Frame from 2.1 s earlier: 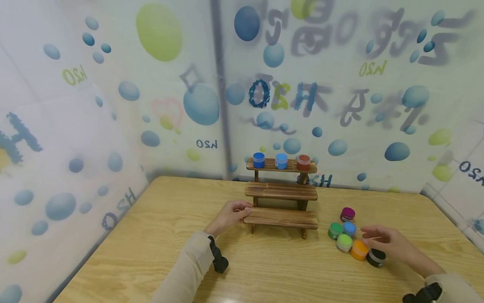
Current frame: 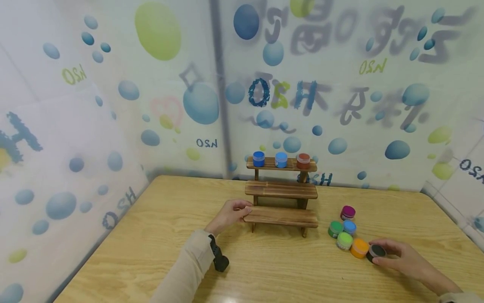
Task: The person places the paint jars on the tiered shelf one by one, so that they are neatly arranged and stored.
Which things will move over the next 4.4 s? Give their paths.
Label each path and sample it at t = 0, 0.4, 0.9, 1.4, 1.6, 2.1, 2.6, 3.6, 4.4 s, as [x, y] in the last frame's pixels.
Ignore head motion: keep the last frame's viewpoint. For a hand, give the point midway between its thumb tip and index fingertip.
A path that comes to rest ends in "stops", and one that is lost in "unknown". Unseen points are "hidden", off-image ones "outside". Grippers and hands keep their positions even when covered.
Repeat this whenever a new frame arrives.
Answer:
black paint jar: [376, 253] [380, 251] [385, 239] [370, 226] [360, 223] [333, 211] [311, 192] [269, 185] [259, 183]
right hand: [368, 250] [372, 247] [378, 234] [363, 222] [353, 219] [326, 208] [303, 190] [260, 185] [251, 183]

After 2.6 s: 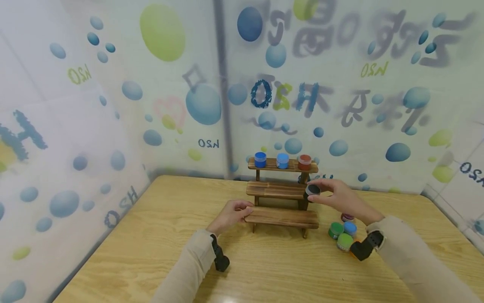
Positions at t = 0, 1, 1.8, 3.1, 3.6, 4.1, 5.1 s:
black paint jar: [312, 193] [270, 185] [260, 184] stops
right hand: [304, 191] [262, 185] [252, 184] [251, 186] [252, 186] [259, 183] [302, 191]

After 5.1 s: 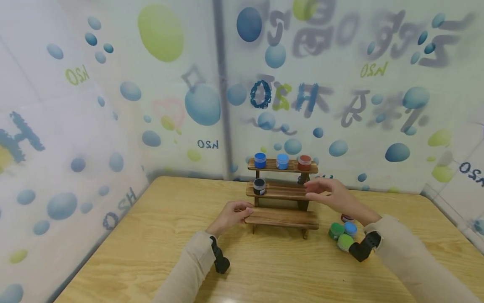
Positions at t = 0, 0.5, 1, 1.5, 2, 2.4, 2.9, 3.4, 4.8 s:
light blue paint jar: [350, 229] [350, 229] [350, 229] [350, 229] [351, 228] [350, 229] [350, 229] [352, 226] [329, 200]
right hand: [302, 191] [334, 204] [346, 216] [344, 223] [342, 226] [342, 227] [343, 227] [346, 224] [323, 195]

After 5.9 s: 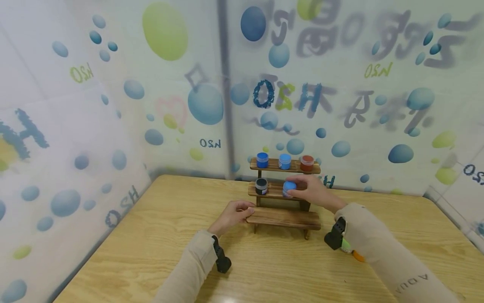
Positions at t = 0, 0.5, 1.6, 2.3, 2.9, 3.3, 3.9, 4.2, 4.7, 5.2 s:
right hand: [282, 186] [279, 185] [277, 187] [279, 187] [296, 185] [318, 187] [345, 214] [352, 229] [353, 240] [353, 245]

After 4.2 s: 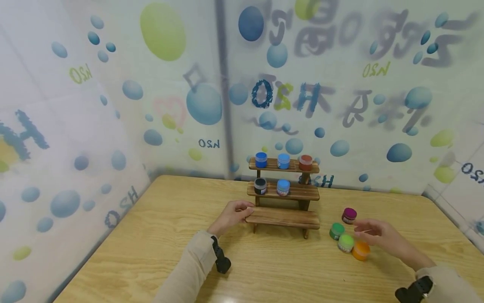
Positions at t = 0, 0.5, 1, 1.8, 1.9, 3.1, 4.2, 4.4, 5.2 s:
orange paint jar: [361, 250] [361, 250] [361, 250] [361, 249] [361, 249] [365, 230] [322, 193] [316, 192] [308, 190]
right hand: [351, 228] [351, 239] [352, 244] [352, 246] [352, 246] [356, 226] [314, 190] [309, 188] [300, 187]

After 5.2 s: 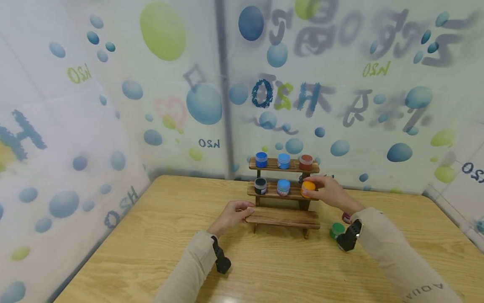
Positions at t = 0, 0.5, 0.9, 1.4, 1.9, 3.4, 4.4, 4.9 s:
right hand: [300, 187] [300, 187] [300, 187] [300, 187] [300, 187] [342, 197] [344, 208] [344, 211]

